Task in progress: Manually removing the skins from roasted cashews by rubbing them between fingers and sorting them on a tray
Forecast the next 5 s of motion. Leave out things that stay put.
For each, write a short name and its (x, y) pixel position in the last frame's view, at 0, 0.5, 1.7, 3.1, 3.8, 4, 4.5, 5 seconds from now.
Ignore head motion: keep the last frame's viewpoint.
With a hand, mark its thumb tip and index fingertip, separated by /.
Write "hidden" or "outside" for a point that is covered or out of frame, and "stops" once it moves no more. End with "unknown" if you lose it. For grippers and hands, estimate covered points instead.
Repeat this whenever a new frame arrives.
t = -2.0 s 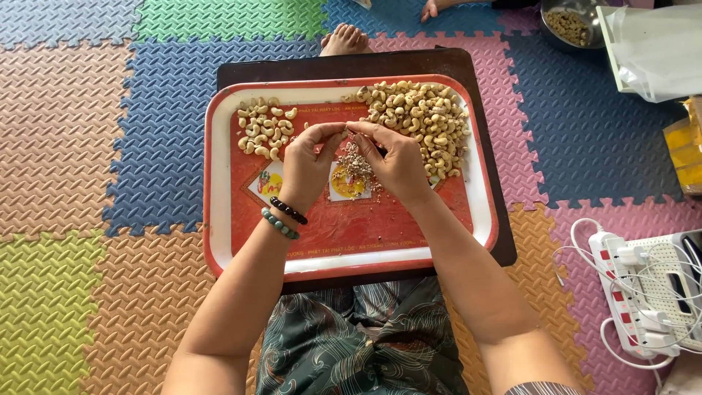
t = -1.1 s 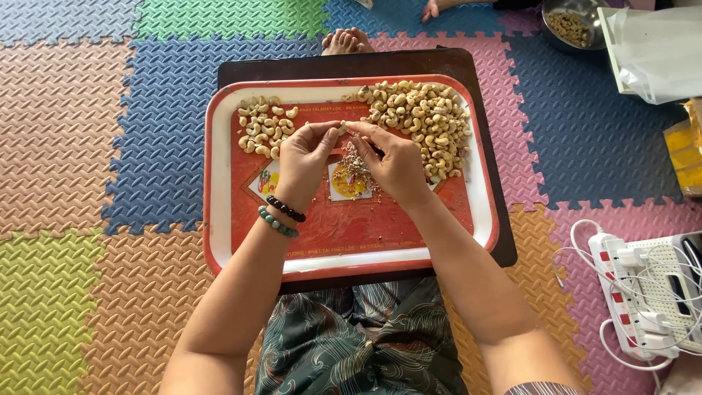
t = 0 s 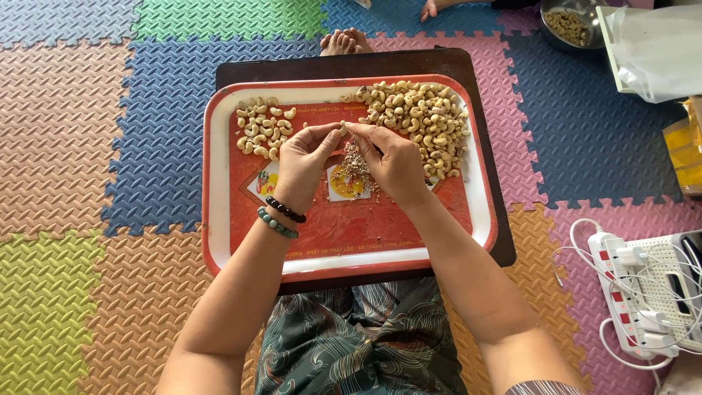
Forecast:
right hand: (351, 136)/(343, 125) (349, 136)/(345, 122) (350, 135)/(345, 119) (359, 129)/(350, 109) (348, 136)/(341, 117) (347, 141)/(339, 119) (349, 145)/(340, 128) (354, 134)/(346, 121)

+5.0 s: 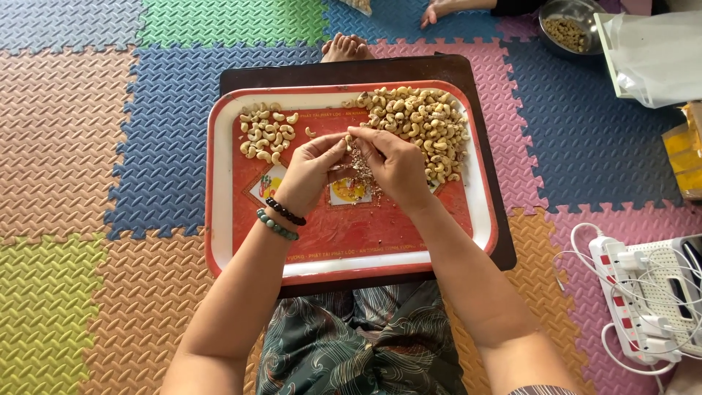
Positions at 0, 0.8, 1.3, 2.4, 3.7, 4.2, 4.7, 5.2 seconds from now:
left hand: (342, 141)/(349, 135) (337, 140)/(345, 132) (340, 145)/(349, 139) (341, 138)/(337, 129) (343, 138)/(343, 130) (344, 138)/(338, 118) (345, 140)/(338, 118) (344, 142)/(330, 109)

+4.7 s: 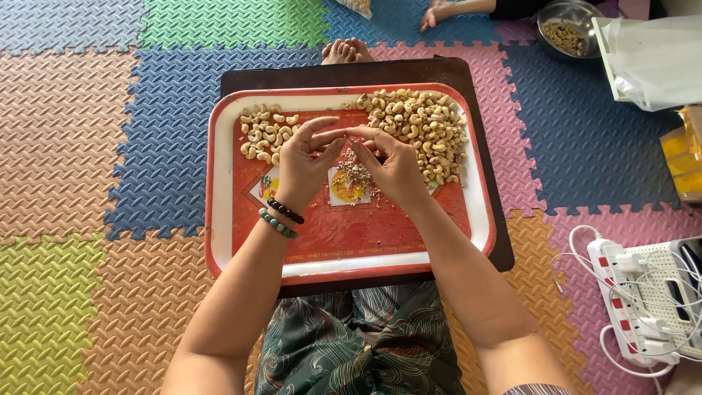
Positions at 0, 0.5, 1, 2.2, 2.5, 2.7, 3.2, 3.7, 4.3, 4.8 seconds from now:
cashew nut with brown skin patches: hidden hidden hidden (358, 132) (350, 131) (350, 134) (344, 132) stops
small dark peeling knife: (374, 154) (373, 153) (372, 153) (371, 129) (365, 130) (366, 136) (371, 149) (371, 154) (371, 155) (374, 150)
left hand: (343, 141)/(336, 119) (342, 142)/(328, 110) (342, 145)/(321, 108) (345, 146)/(348, 122) (343, 143)/(341, 125) (340, 138)/(340, 126) (343, 141)/(340, 120) (341, 144)/(339, 124) (343, 144)/(340, 126) (346, 146)/(343, 128)
right hand: (350, 144)/(346, 130) (349, 146)/(346, 133) (346, 143)/(341, 134) (366, 138)/(358, 105) (355, 143)/(353, 111) (348, 144)/(346, 113) (352, 142)/(344, 121) (351, 148)/(346, 129) (352, 147)/(347, 132) (353, 141)/(348, 129)

